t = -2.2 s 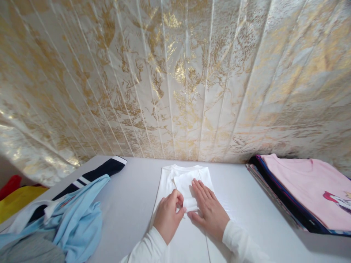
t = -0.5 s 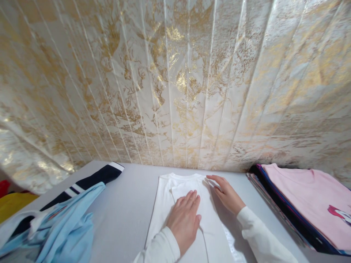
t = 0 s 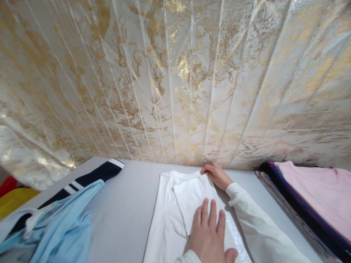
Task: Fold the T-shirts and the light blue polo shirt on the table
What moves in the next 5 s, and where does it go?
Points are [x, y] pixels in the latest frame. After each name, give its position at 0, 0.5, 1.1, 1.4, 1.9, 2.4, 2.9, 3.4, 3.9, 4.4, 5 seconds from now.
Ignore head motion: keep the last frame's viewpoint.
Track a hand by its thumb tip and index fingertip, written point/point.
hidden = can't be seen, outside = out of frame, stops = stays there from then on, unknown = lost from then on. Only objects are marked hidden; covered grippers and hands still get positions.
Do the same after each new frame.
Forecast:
white T-shirt: [189, 223] [188, 221] [188, 224] [188, 225] [188, 227] [187, 228] [188, 229] [187, 230] [187, 230] [185, 224] [188, 220]
left hand: [242, 253]/[223, 212] [181, 187]/[179, 185] [175, 186]/[177, 181] [175, 186]/[180, 182] [181, 189]/[190, 190] [184, 195]/[195, 188] [196, 213]/[196, 194] [200, 229]/[205, 231] [200, 243]/[203, 239] [223, 246]/[222, 224] [190, 202]/[187, 185]
right hand: [208, 172]/[202, 175] [210, 188]/[200, 175] [192, 201]/[192, 185] [197, 201]/[195, 184] [193, 229]/[189, 237] [204, 209]/[194, 205] [196, 208]/[197, 188] [198, 205]/[197, 187] [197, 206]/[197, 187] [208, 188]/[202, 175] [199, 194]/[198, 177]

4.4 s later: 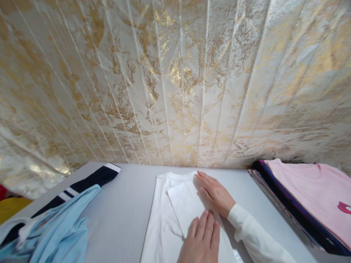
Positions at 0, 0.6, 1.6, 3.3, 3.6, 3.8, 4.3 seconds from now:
left hand: [218, 244]/[217, 222] [186, 203]/[183, 186] [204, 229]/[204, 228] unknown
right hand: [203, 188]/[197, 176] [195, 194]/[194, 178] [196, 196]/[196, 181] [194, 194]/[196, 179] [195, 194]/[197, 178] [194, 195]/[196, 179] [210, 186]/[207, 175]

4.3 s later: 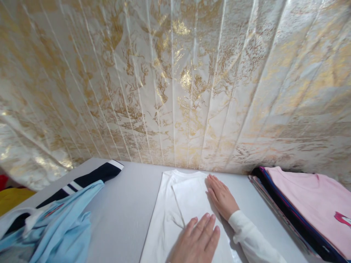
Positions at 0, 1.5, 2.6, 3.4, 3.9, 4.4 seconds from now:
left hand: [216, 249]/[218, 229] [217, 259]/[218, 238] outside/[220, 249] [201, 224]/[204, 205] [214, 213]/[213, 196] [214, 214]/[213, 194]
right hand: [211, 189]/[208, 178] [193, 197]/[193, 182] [201, 192]/[200, 178] outside/[204, 249] unknown

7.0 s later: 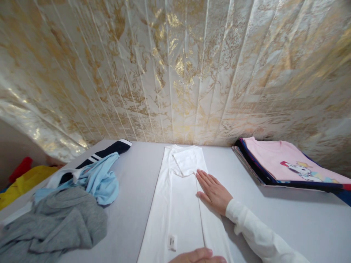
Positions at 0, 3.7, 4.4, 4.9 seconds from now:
right hand: [197, 193]/[196, 175] [205, 152]/[199, 150] [190, 163]/[191, 153] [190, 164]/[189, 154]

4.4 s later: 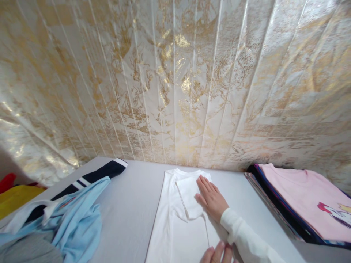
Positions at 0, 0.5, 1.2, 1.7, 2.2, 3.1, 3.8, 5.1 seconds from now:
white T-shirt: [188, 222] [188, 222] [188, 222] [188, 222] outside hidden outside [187, 227]
right hand: [196, 194]/[197, 180] [197, 198]/[195, 182] outside/[198, 225] outside outside outside outside [210, 218]/[200, 200]

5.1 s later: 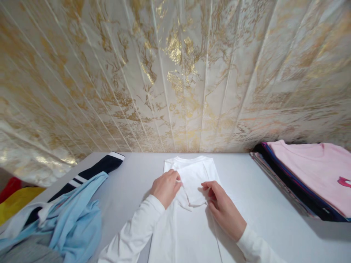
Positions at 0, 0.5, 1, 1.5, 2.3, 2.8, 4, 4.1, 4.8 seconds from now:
white T-shirt: [191, 216] [190, 208] [190, 209] [190, 208] [189, 206] [190, 206] [190, 201] stops
left hand: [181, 185]/[181, 184] [179, 168]/[179, 167] [182, 175]/[188, 170] [197, 206]/[198, 185] [194, 206]/[196, 208] [187, 194]/[191, 180] [197, 190]/[203, 184] [203, 191]/[204, 177] [181, 178]/[173, 163]
right hand: [214, 204]/[203, 188] [210, 196]/[202, 186] [210, 200]/[201, 183] [212, 200]/[202, 180] [193, 182]/[192, 167] [193, 182]/[192, 167] [211, 165]/[207, 155] [212, 166]/[205, 157] [192, 183]/[192, 167]

